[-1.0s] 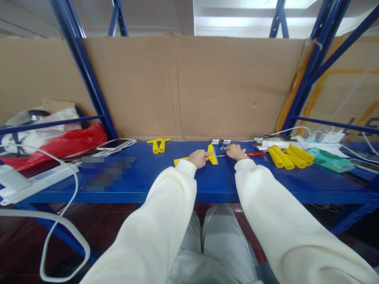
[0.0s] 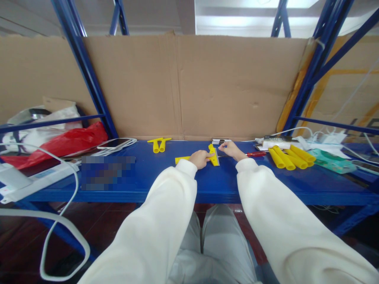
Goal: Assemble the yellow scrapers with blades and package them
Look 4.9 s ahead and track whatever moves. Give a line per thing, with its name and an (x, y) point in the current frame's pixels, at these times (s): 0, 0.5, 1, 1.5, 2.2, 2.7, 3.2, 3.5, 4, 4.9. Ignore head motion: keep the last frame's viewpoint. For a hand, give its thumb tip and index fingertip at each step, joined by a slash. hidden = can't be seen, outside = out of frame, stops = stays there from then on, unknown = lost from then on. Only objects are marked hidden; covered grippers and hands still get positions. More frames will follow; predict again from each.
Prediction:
yellow scraper with blade: (210, 156) (210, 156) (210, 156) (211, 156) (209, 153) (208, 152) (205, 141) (200, 134) (205, 148) (203, 147)
left hand: (208, 159)/(214, 156) (208, 159)/(215, 156) (209, 160)/(215, 157) (209, 159)/(215, 156) (206, 156)/(210, 146) (207, 154)/(210, 146) (206, 143)/(207, 138) (202, 141)/(205, 141) (207, 154)/(207, 151) (203, 151)/(204, 149)
right hand: (218, 148)/(218, 150) (212, 150)/(214, 152) (213, 149)/(212, 152) (212, 150)/(213, 148) (209, 152)/(209, 151) (210, 147)/(210, 149) (227, 151)/(222, 149) (228, 151)/(222, 149) (226, 150)/(223, 151) (225, 151)/(223, 152)

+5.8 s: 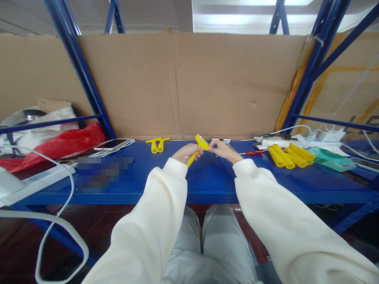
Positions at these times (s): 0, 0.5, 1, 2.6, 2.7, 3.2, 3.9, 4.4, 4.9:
yellow scraper with blade: (200, 145) (199, 146) (194, 146) (190, 148) stops
red-handled screwdriver: (247, 153) (247, 153) (245, 153) (229, 152) (229, 152) (228, 152) stops
left hand: (202, 152)/(203, 149) (201, 151)/(202, 147) (196, 150)/(197, 147) (195, 152)/(194, 151) stops
right hand: (208, 148)/(209, 148) (206, 147)/(209, 148) (234, 147)/(234, 145) (231, 154)/(229, 152) (231, 154)/(229, 153) (230, 155)/(229, 153) (230, 156)/(229, 156) (227, 157)/(228, 156) (223, 156)/(229, 159)

